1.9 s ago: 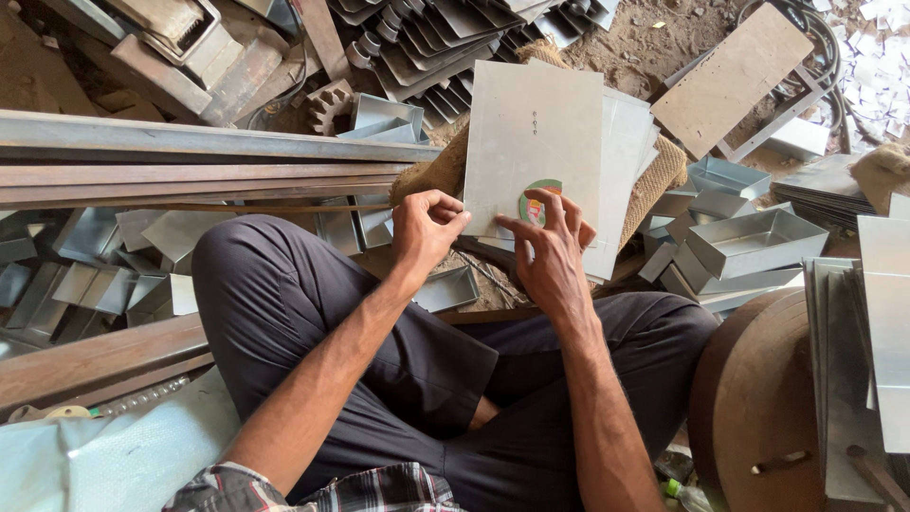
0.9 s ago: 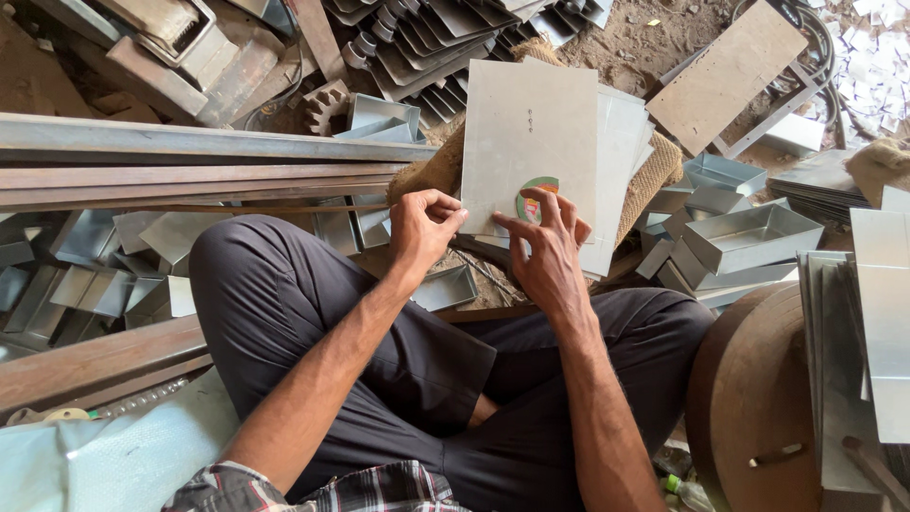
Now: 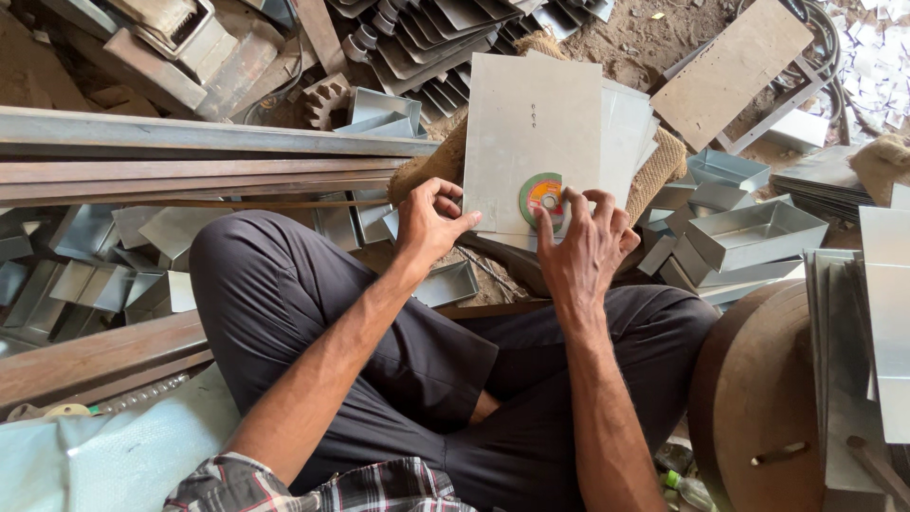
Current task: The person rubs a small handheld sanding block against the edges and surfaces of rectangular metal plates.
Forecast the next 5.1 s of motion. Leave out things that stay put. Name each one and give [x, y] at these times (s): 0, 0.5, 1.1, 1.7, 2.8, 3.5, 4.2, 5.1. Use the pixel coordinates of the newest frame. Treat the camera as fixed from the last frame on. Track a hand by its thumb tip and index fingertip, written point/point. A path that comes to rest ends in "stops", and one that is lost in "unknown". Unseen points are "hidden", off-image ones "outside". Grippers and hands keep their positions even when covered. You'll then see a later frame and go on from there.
green and orange abrasive disc piece: [545, 201] [540, 202] [534, 203] [535, 205] [516, 219] [511, 225] [522, 232] [516, 231]
left hand: [477, 216]/[458, 197] [479, 223]/[457, 212] [464, 200]/[458, 212] [455, 190]/[457, 209] [484, 214]/[462, 210] stops
right hand: [536, 215]/[568, 197] [535, 210]/[564, 193] [529, 214]/[561, 193] [528, 216]/[554, 199] [513, 225]/[529, 211] [506, 236]/[526, 224] [517, 240]/[538, 227] [509, 239]/[530, 228]

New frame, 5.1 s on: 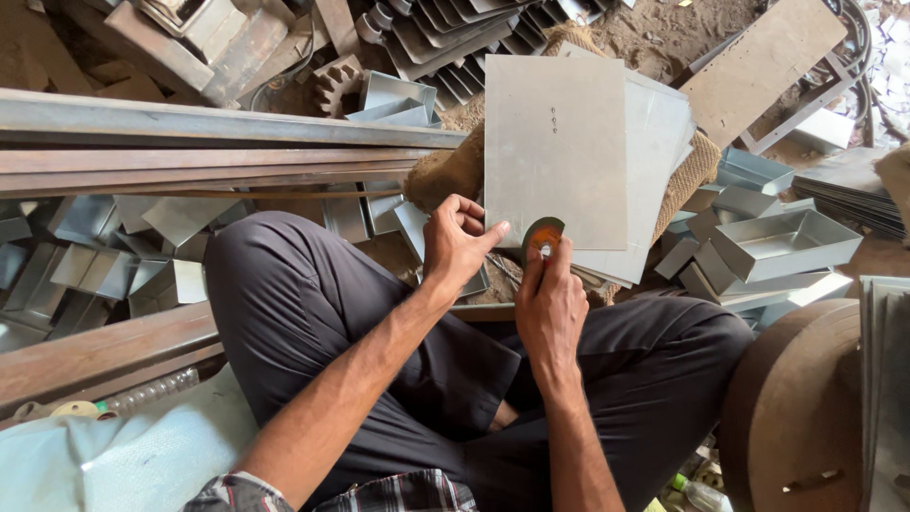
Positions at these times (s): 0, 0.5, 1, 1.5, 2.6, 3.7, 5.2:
green and orange abrasive disc piece: [543, 246] [558, 226] [567, 242] hidden hidden hidden hidden
right hand: [533, 253]/[554, 241] [549, 232]/[563, 226] [577, 242]/[621, 232] [495, 263]/[508, 209] [497, 252]/[510, 210] [498, 257]/[507, 216] [501, 258]/[515, 217]

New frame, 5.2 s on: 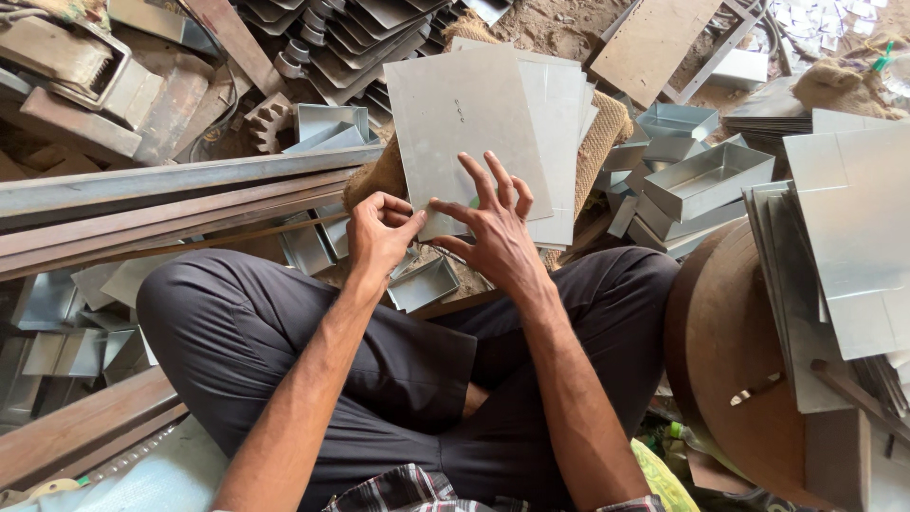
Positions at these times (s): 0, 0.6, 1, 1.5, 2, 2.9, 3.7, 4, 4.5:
rectangular metal plate with small dark marking: [468, 142] [465, 140] [464, 139] [465, 140] [465, 142] [454, 152] [449, 156] stops
left hand: [426, 213]/[411, 211] [423, 212]/[408, 211] [421, 210]/[407, 210] [425, 212]/[410, 211] [432, 218]/[411, 217] [433, 221]/[411, 226] [437, 227]/[413, 228] stops

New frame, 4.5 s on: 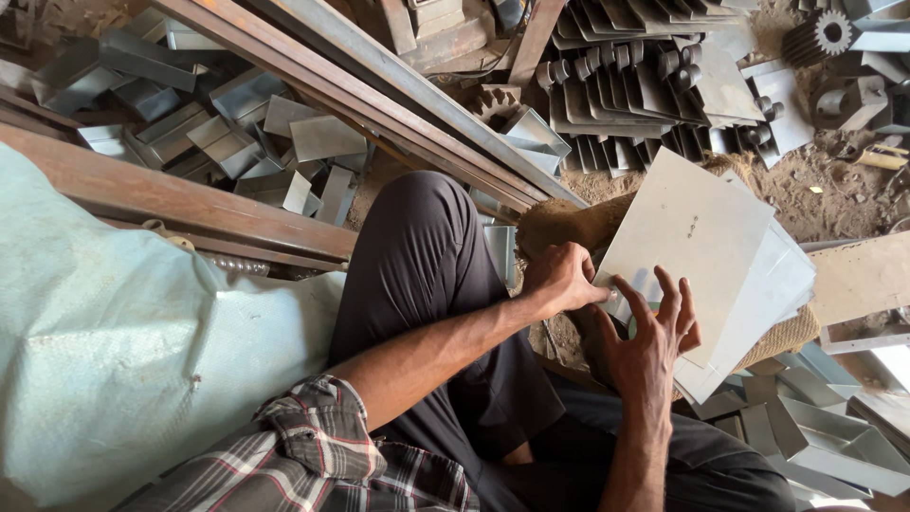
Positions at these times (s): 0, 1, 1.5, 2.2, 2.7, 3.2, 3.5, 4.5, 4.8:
green and orange abrasive disc piece: hidden [654, 324] [650, 316] [649, 310] [643, 305] [648, 303] [643, 309] [649, 297] [651, 293]
right hand: [590, 317]/[615, 283] [635, 328]/[680, 325] [648, 312]/[682, 285] [636, 310]/[670, 286] [644, 297]/[667, 277] [624, 303]/[663, 278] [638, 302]/[670, 281] [643, 294]/[670, 273] [647, 291]/[670, 269]

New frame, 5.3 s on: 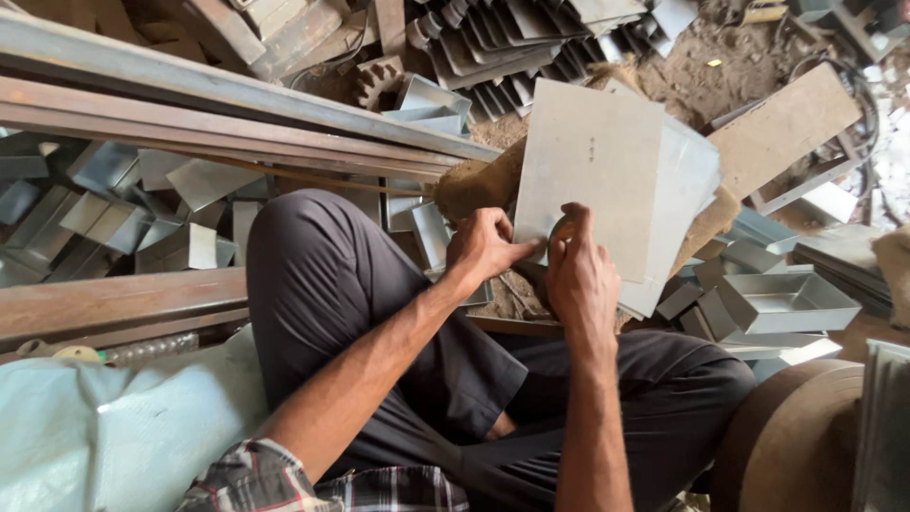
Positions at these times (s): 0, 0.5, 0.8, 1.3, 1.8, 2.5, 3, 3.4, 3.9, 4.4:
rectangular metal plate with small dark marking: [587, 181] [587, 177] [587, 178] [585, 178] [590, 173] [567, 172] [570, 174] [571, 175] [582, 241] [594, 256]
green and orange abrasive disc piece: [564, 235] [561, 252] [564, 243] [585, 251] [604, 280] [631, 321] [645, 325] [665, 326] [685, 333] [582, 334]
left hand: [537, 245]/[507, 242] [535, 242]/[504, 238] [537, 244]/[505, 242] [532, 246]/[499, 241] [534, 243]/[507, 240] [496, 215]/[474, 208] [492, 207]/[475, 198] [497, 214]/[485, 189] [495, 221]/[501, 195] [505, 223]/[512, 196]
right hand: [559, 233]/[573, 203] [555, 250]/[567, 222] [559, 239]/[575, 214] [555, 259]/[577, 227] [564, 243]/[585, 220] [624, 311]/[654, 271] [629, 293]/[667, 271] [639, 293]/[680, 273] [650, 295]/[696, 278] [597, 292]/[626, 258]

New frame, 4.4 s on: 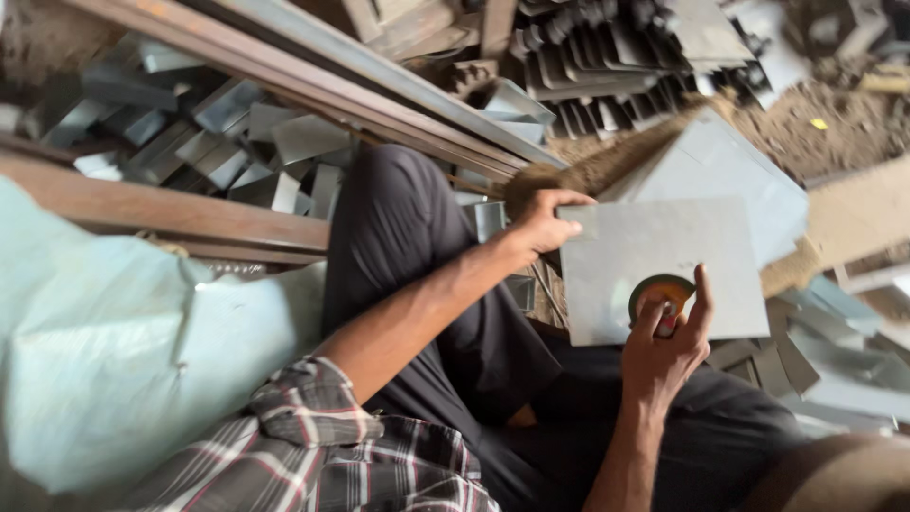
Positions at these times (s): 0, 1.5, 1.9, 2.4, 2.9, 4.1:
green and orange abrasive disc piece: [663, 304] [696, 294] [676, 281] stops
left hand: [580, 223]/[593, 198] [559, 194]/[555, 197] [550, 187]/[549, 193] [555, 186]/[559, 191] [553, 185]/[558, 189] [548, 181]/[557, 188]
right hand: [668, 295]/[707, 266] [651, 295]/[674, 275] [626, 250]/[640, 230] [581, 228]/[617, 208] [570, 230]/[606, 210] [580, 233]/[592, 226]

